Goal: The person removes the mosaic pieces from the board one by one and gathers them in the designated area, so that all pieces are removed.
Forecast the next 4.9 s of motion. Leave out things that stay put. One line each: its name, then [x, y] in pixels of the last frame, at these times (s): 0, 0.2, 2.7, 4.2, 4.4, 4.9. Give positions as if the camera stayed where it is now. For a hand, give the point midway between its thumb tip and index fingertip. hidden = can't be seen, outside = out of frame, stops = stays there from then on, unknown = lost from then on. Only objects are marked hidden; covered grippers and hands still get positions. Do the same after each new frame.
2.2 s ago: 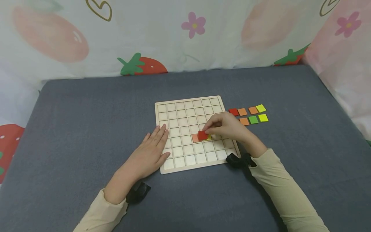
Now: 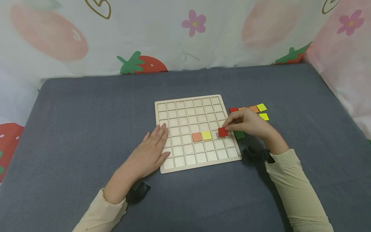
red square mosaic tile: [223, 132] [225, 132] [242, 130] [249, 132] stops
right hand: [220, 128] [222, 127] [237, 126] [243, 126] stops

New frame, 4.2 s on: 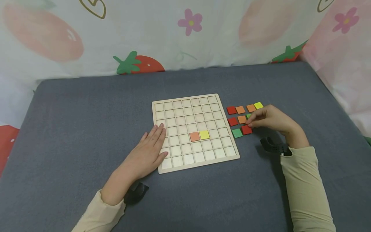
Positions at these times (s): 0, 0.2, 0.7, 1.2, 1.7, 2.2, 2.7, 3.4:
right hand: [241, 124] [241, 124] [241, 124] [242, 124] [242, 123] [235, 123] [226, 125] [210, 126]

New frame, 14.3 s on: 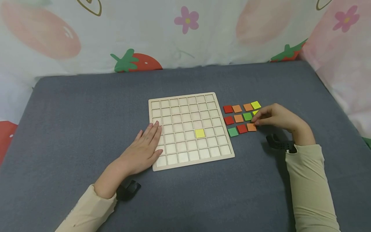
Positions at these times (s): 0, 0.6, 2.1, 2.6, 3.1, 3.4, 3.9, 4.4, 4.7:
right hand: [246, 123] [248, 121] [222, 123] [216, 125] [207, 128] [203, 129] [201, 131] stops

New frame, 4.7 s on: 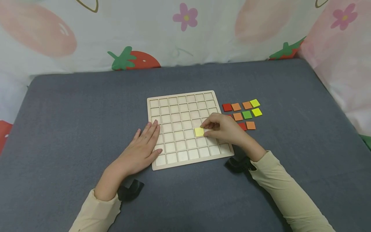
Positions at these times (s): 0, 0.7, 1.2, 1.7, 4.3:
yellow square mosaic tile: [199, 132] [199, 132] [200, 132] [203, 130] [221, 123]
right hand: [199, 131] [199, 129] [200, 129] [202, 126] [220, 120]

